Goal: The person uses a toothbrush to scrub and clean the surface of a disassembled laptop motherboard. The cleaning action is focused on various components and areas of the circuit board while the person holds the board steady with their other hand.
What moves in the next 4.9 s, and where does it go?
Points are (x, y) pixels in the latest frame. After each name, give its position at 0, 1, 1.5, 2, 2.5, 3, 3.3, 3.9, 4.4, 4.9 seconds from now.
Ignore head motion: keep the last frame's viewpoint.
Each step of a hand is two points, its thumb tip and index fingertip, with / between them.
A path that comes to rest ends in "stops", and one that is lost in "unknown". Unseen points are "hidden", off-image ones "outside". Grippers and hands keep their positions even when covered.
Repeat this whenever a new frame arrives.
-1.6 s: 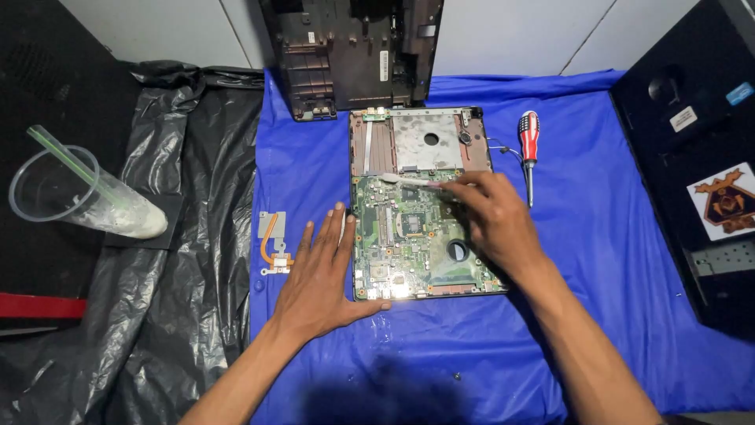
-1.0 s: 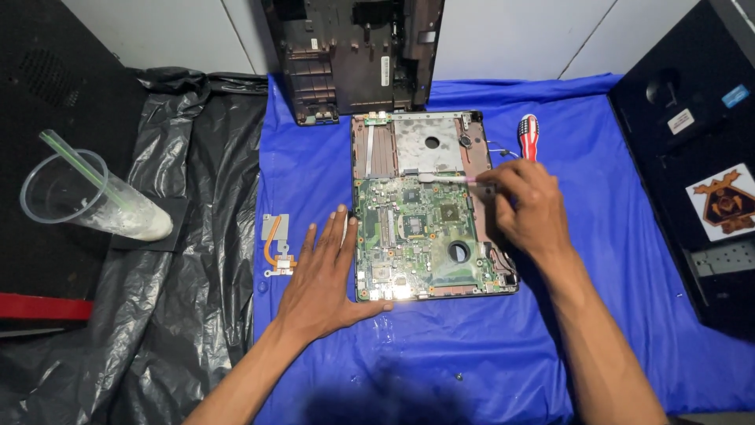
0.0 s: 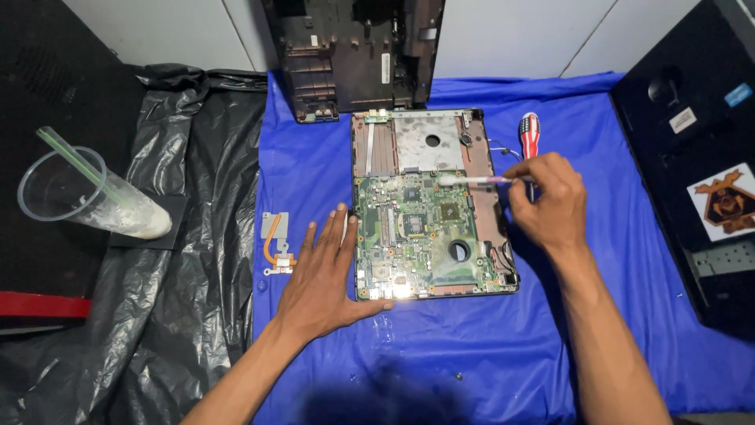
white and pink toothbrush: (486, 181) (474, 178) (494, 184) (487, 188) (493, 176) (500, 179) (505, 183) (517, 194) (512, 185) (477, 187)
right hand: (516, 180)/(509, 181) (509, 180)/(495, 178) (528, 180)/(520, 179) (521, 181)/(511, 182) (528, 174)/(519, 173) (533, 173)/(528, 176) (543, 172)/(542, 179) (559, 174)/(557, 183) (556, 172)/(549, 182) (508, 181)/(502, 176)

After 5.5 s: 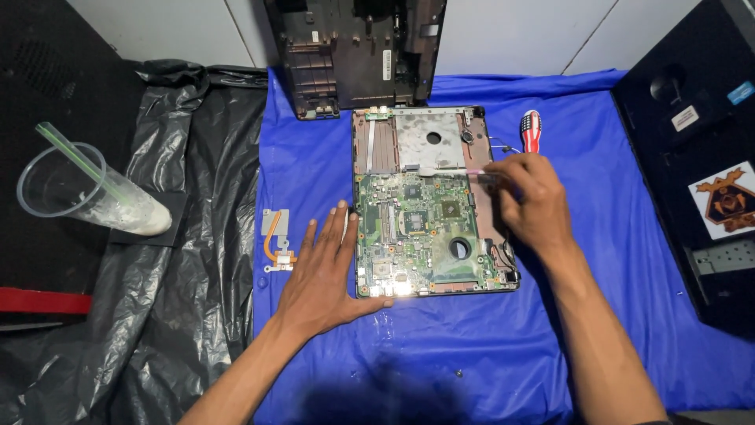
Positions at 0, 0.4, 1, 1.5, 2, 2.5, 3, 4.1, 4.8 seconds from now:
white and pink toothbrush: (466, 172) (472, 173) (452, 180) (449, 175) (427, 179) (471, 171) (481, 176) (474, 187) (449, 201)
right hand: (500, 185)/(488, 172) (507, 179)/(496, 172) (484, 193)/(472, 183) (482, 186)/(471, 183) (458, 191)/(446, 183) (513, 179)/(492, 172) (507, 178)/(501, 174) (491, 188)/(495, 185) (472, 199)/(471, 196)

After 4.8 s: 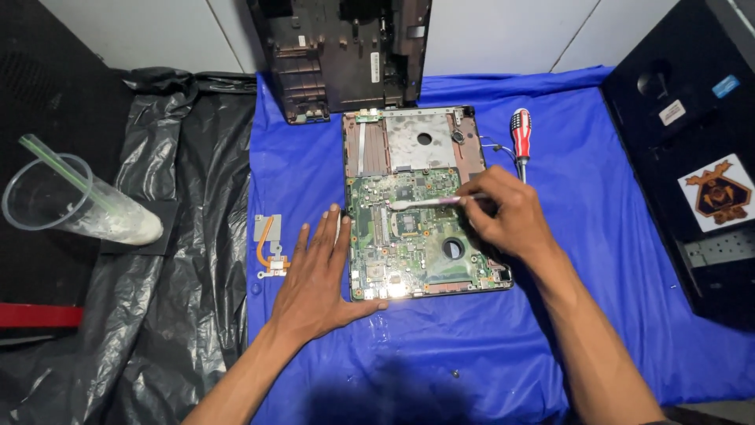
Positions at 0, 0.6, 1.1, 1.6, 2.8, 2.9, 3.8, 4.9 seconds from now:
white and pink toothbrush: (440, 202) (430, 198) (403, 202) (414, 191) (398, 264) (397, 278) (418, 276) (448, 281)
right hand: (463, 199)/(462, 196) (460, 197)/(455, 192) (431, 210)/(420, 202) (441, 200)/(431, 194) (398, 310)/(396, 267) (394, 324)/(396, 282) (408, 327)/(416, 278) (496, 318)/(473, 288)

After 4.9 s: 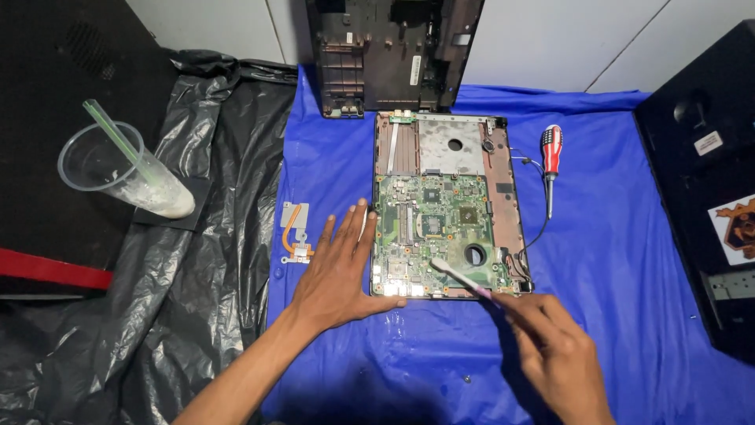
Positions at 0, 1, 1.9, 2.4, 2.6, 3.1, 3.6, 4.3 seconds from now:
white and pink toothbrush: (472, 286) (464, 287) (437, 290) (398, 298) (390, 315) (386, 316) (388, 287) (445, 273)
left hand: (406, 305)/(375, 213) (405, 305)/(374, 213) (404, 306)/(373, 213) (401, 302)/(374, 215) (405, 307)/(374, 215) (406, 306)/(376, 214) (390, 300)/(375, 216) (404, 304)/(374, 213)
right hand: (517, 327)/(498, 295) (508, 305)/(491, 288) (485, 324)/(460, 292) (405, 350)/(405, 313) (390, 359)/(395, 332) (388, 360)/(391, 331) (391, 341)/(391, 299) (486, 301)/(462, 274)

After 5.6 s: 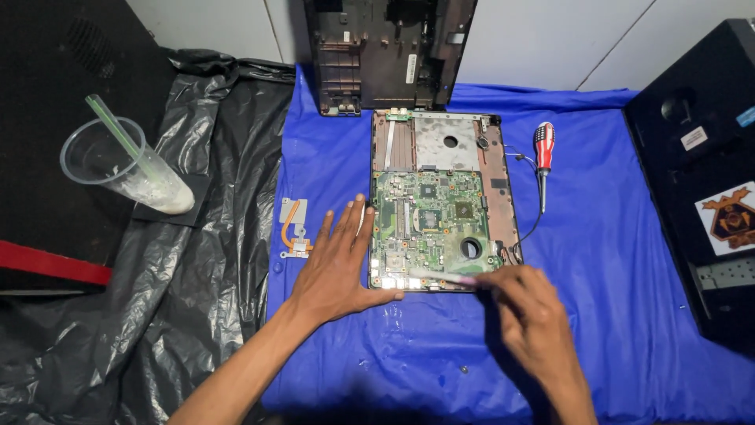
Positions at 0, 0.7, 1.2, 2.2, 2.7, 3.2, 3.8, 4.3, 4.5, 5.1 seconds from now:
white and pink toothbrush: (455, 279) (410, 314) (407, 317) (391, 309) (382, 315) (385, 299) (405, 281) (443, 257) (432, 297) (442, 306)
right hand: (503, 297)/(479, 280) (412, 361)/(418, 332) (405, 365)/(413, 334) (393, 354)/(396, 321) (384, 365)/(386, 332) (392, 350)/(386, 318) (411, 333)/(407, 286) (472, 275)/(463, 261) (456, 371)/(442, 312) (447, 370)/(451, 324)

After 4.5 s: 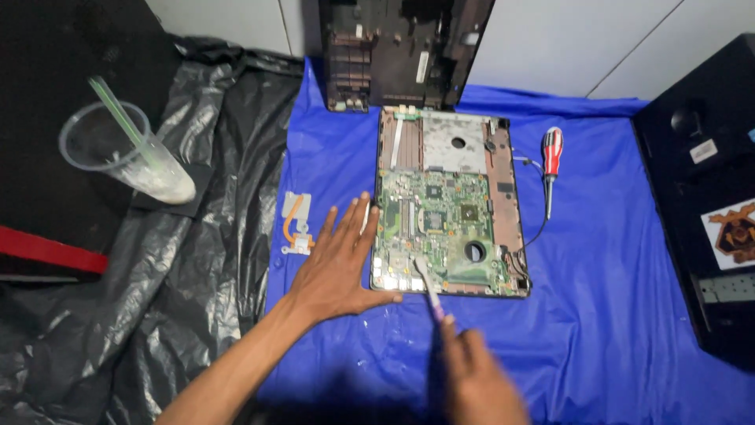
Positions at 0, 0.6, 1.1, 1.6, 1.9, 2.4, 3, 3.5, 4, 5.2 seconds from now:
white and pink toothbrush: (433, 300) (444, 310) (475, 265) (465, 257) (458, 257) (467, 225) (481, 216) (483, 204) (503, 199) (524, 187)
right hand: (454, 376)/(443, 316) (445, 375)/(452, 328) (514, 293)/(491, 266) (507, 277)/(487, 255) (496, 279)/(475, 255) (490, 221)/(491, 215) (507, 212)/(507, 211) (503, 206)/(505, 203) (522, 203)/(528, 201) (547, 192)/(553, 193)

